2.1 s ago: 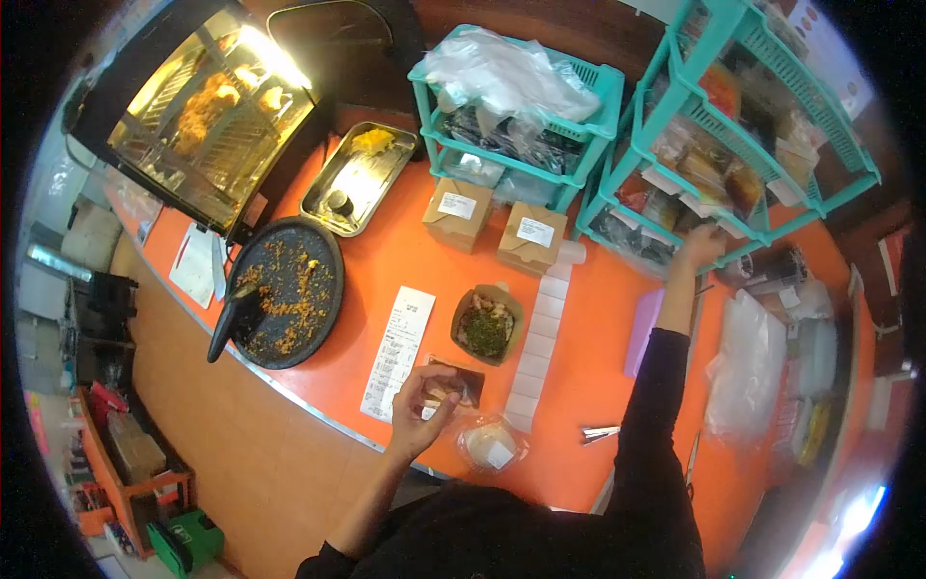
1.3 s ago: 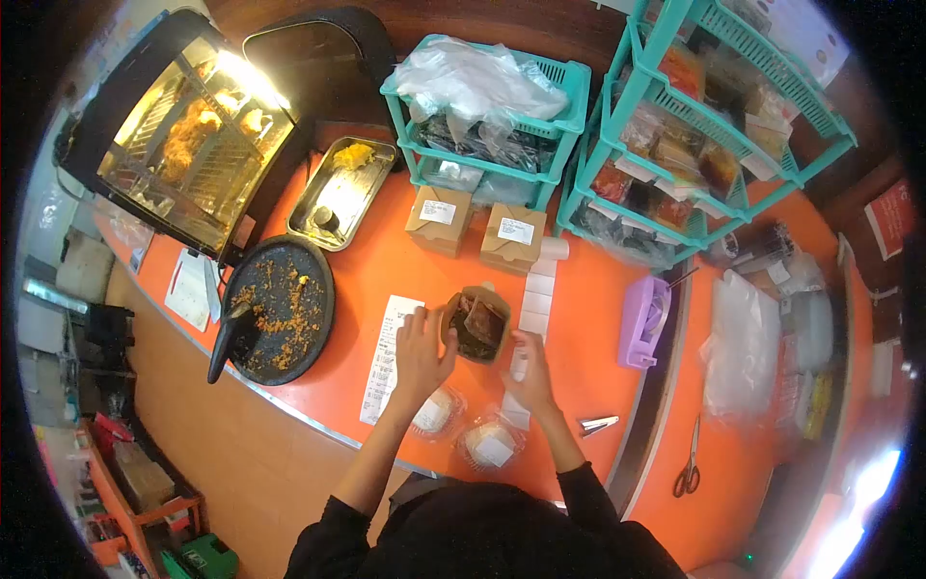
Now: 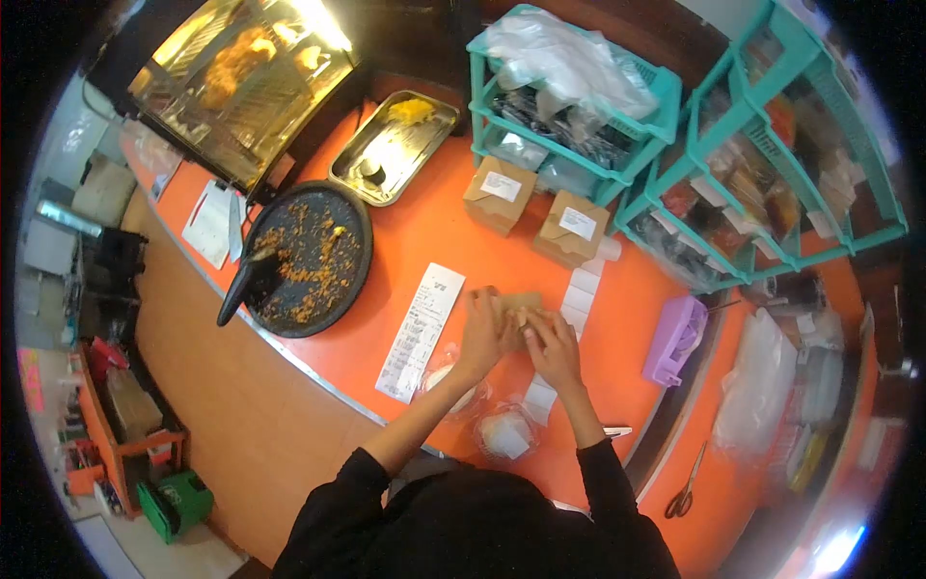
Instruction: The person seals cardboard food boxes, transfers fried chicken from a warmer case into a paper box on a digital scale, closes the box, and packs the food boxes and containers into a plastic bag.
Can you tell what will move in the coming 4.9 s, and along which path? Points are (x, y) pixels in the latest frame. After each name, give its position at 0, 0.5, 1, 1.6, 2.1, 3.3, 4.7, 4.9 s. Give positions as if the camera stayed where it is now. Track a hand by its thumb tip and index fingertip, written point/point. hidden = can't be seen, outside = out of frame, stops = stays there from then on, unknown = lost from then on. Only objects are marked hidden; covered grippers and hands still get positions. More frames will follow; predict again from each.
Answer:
brown cardboard food box: (517, 318) (514, 311) (510, 311) (505, 314) (530, 292) (531, 295) stops
left hand: (512, 313)/(498, 290) (512, 321)/(509, 317) (513, 318)/(510, 313) (524, 338)/(517, 324) (525, 311)/(519, 303) (522, 316)/(506, 298) (553, 554)/(550, 550) outside/(555, 571)
right hand: (528, 336)/(524, 312) (522, 321)/(528, 315) (519, 316)/(526, 312) (526, 318)/(522, 303) (540, 296)/(542, 301) (528, 301)/(534, 311) outside outside

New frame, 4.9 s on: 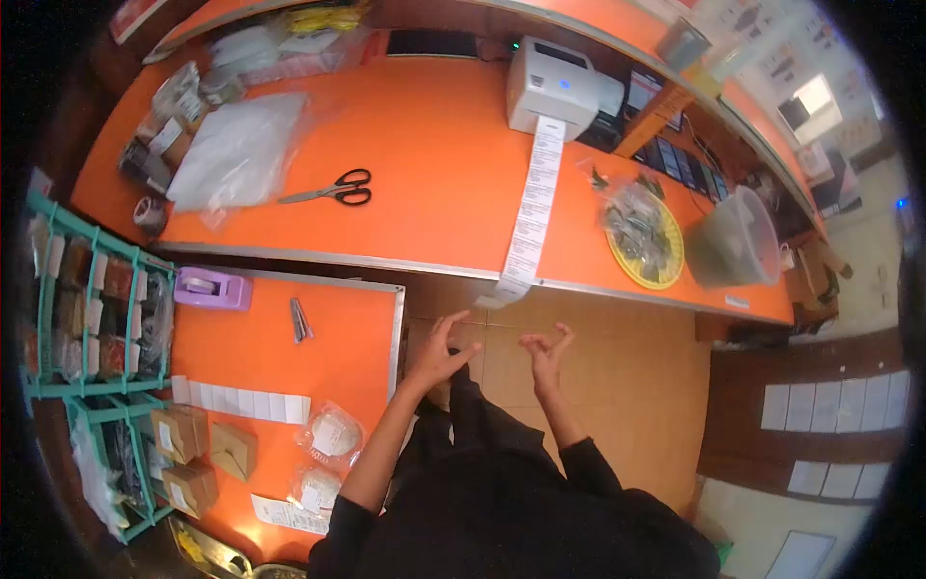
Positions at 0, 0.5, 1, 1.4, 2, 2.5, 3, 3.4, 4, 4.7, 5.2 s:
strip of printed labels: (532, 214) (550, 229) (570, 247) (577, 259) (586, 241) (528, 210) stops
white sticker label: hidden hidden hidden (584, 336) (487, 398) (378, 455) (232, 447) (231, 451) stops
piece of clear tape: hidden hidden hidden hidden hidden hidden hidden hidden hidden (262, 292) (222, 425)
left hand: (479, 347)/(467, 313) (530, 336)/(532, 319) (570, 360)/(572, 329) (590, 370)/(585, 331) (620, 372)/(614, 315) (381, 427)/(359, 411) (240, 455)/(224, 459) (231, 454)/(211, 454) (233, 408)/(205, 405) (243, 297)/(248, 296) (210, 457)/(211, 457)
right hand: (526, 339)/(550, 324) (543, 329)/(559, 316) (586, 326)/(589, 310) (607, 327)/(609, 316) (617, 312)/(618, 296) (390, 447)/(388, 441) (232, 450)/(228, 440) (225, 449)/(216, 430) (230, 328)/(222, 317) (279, 289)/(282, 288) (233, 395)/(239, 388)

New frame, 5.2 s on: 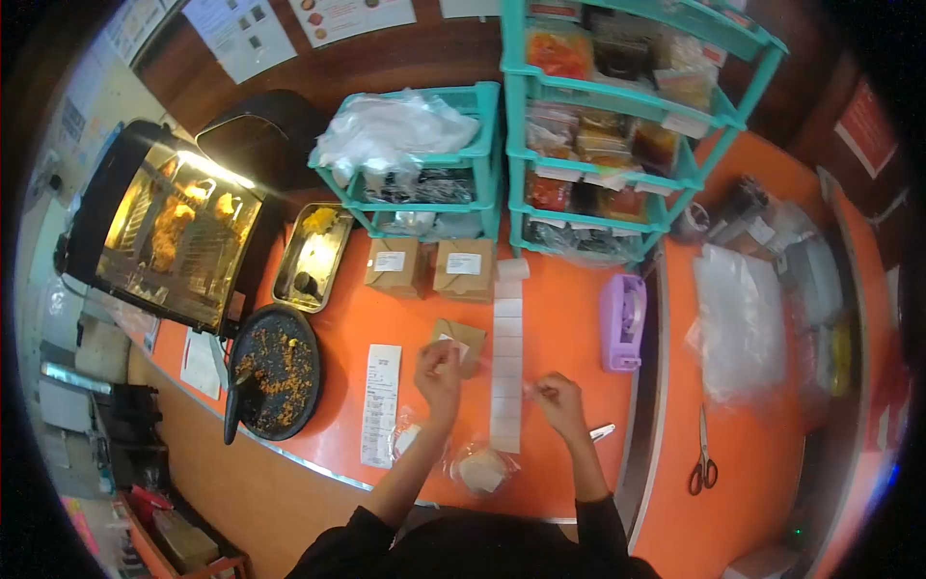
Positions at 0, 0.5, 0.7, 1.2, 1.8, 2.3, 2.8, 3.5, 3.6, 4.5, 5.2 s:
brown cardboard food box: (459, 346) (459, 346) (454, 346) (456, 254) (460, 261) (460, 261) (460, 261) (460, 261) (460, 261) hidden hidden
white sticker label: (454, 347) (454, 347) (450, 345) (450, 251) (456, 251) (456, 251) (456, 251) (456, 251) hidden hidden hidden
white sticker label: hidden hidden hidden hidden hidden outside outside outside (362, 551) hidden (119, 432)
piece of clear tape: (495, 371) (455, 346) (453, 354) hidden hidden hidden hidden hidden hidden hidden hidden
left hand: (456, 349)/(454, 347) (425, 346)/(425, 344) (428, 352)/(429, 345) (427, 258)/(431, 247) (476, 393)/(491, 385) outside outside outside (346, 552)/(360, 544) (236, 544)/(243, 548) (118, 498)/(119, 495)
right hand: (530, 388)/(536, 391) (488, 344)/(495, 344) (475, 352)/(478, 353) (478, 258)/(484, 261) (542, 571)/(550, 573) outside outside outside (331, 565)/(335, 562) (128, 434)/(124, 432) (119, 431)/(119, 429)

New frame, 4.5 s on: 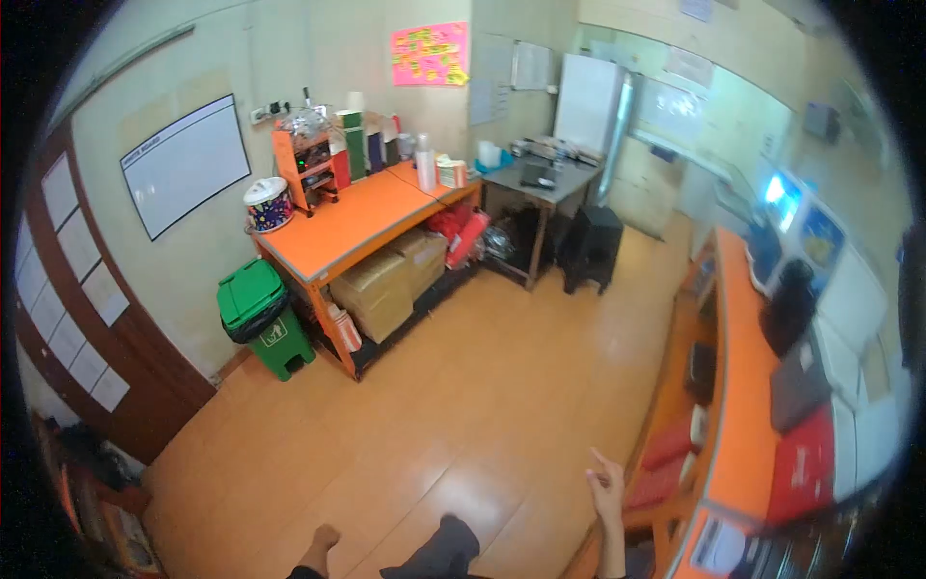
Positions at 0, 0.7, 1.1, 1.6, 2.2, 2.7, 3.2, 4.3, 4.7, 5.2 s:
white sticker label: hidden (570, 268) (568, 224) (551, 192) (547, 196) (553, 213) (555, 202) hidden hidden hidden
white printed paper box: (450, 168) (450, 168) (449, 162) (447, 163) (446, 168) (449, 163) (469, 139) (686, 382) (704, 547) outside
left hand: (340, 532)/(334, 534) (456, 201)/(462, 203) (448, 164)/(451, 167) (447, 160)/(448, 162) (442, 160)/(445, 165) (443, 154)/(447, 157) (469, 137)/(467, 139) (691, 332)/(713, 330) (741, 515)/(728, 527) (742, 549)/(754, 523)
right hand: (587, 473)/(595, 453) (572, 273)/(575, 272) (570, 224)/(573, 225) (551, 188)/(555, 194) (549, 191)/(551, 194) (555, 204)/(556, 209) (557, 194)/(558, 197) (695, 373)/(692, 383) outside unknown

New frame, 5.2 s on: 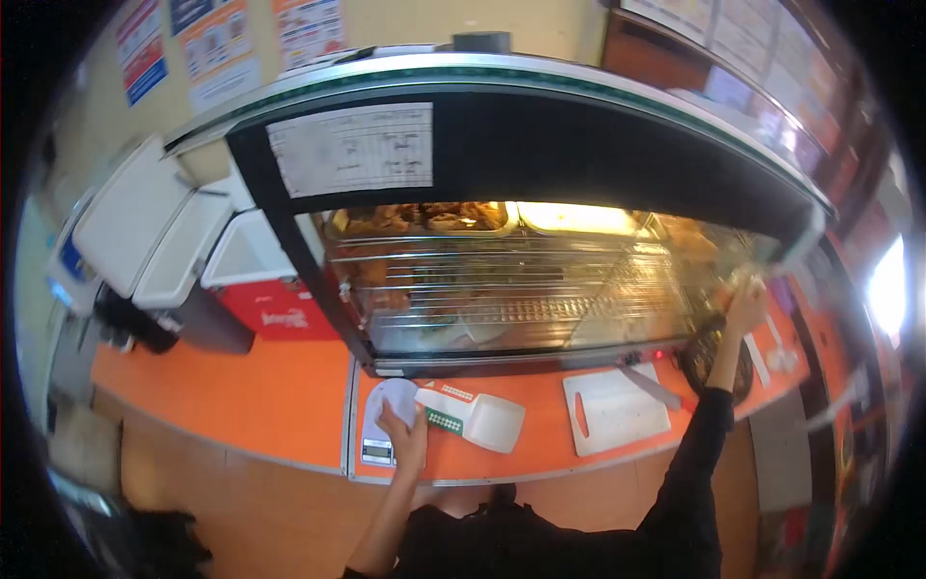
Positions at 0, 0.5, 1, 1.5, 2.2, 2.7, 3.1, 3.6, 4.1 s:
white printed paper box: (472, 415) (472, 415) (472, 415) (472, 415) (472, 415) (472, 415) (456, 424) (383, 393) (343, 412)
sliding glass warmer door: (463, 282) (476, 293) (554, 295) (608, 292) stops
left hand: (419, 412)/(382, 399) (375, 323)/(350, 311) (477, 309)/(468, 308) (635, 365)/(617, 349) (593, 469)/(576, 471) (528, 494)/(524, 478) (457, 451)/(440, 429) (373, 438)/(355, 422) (395, 454)/(356, 430)
right hand: (748, 275)/(755, 281) (769, 281)/(761, 282) (786, 319)/(779, 314) (792, 379)/(786, 375) (615, 394)/(601, 377) (552, 398)/(557, 385) (496, 421)/(494, 414) (411, 405)/(424, 406) (430, 413)/(445, 415)

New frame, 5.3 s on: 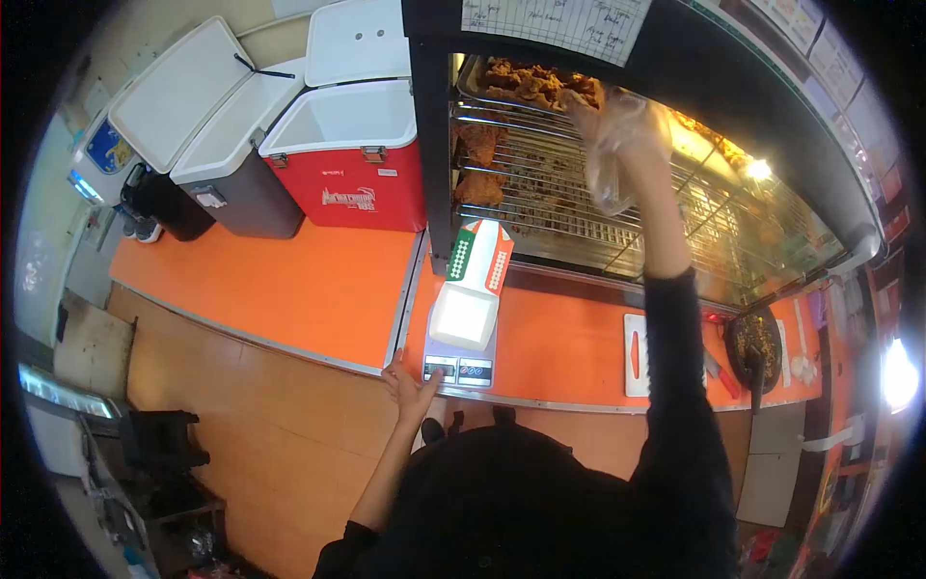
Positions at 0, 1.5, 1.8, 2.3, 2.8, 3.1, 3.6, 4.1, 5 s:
left hand: (441, 374)/(398, 352) (417, 374)/(414, 362) (415, 373)/(410, 365) (414, 382)/(412, 372) (452, 372)/(439, 358) (409, 379)/(405, 371) (398, 392)/(403, 389) (405, 389)/(409, 384) (412, 393)/(415, 388)
right hand: (582, 105)/(596, 84) (605, 133)/(583, 93) (476, 256)/(459, 237) (450, 323)/(449, 288) (492, 132)/(504, 95) (504, 76)/(528, 69) (493, 94)/(505, 84) (514, 120)/(495, 100) (457, 324)/(444, 310)

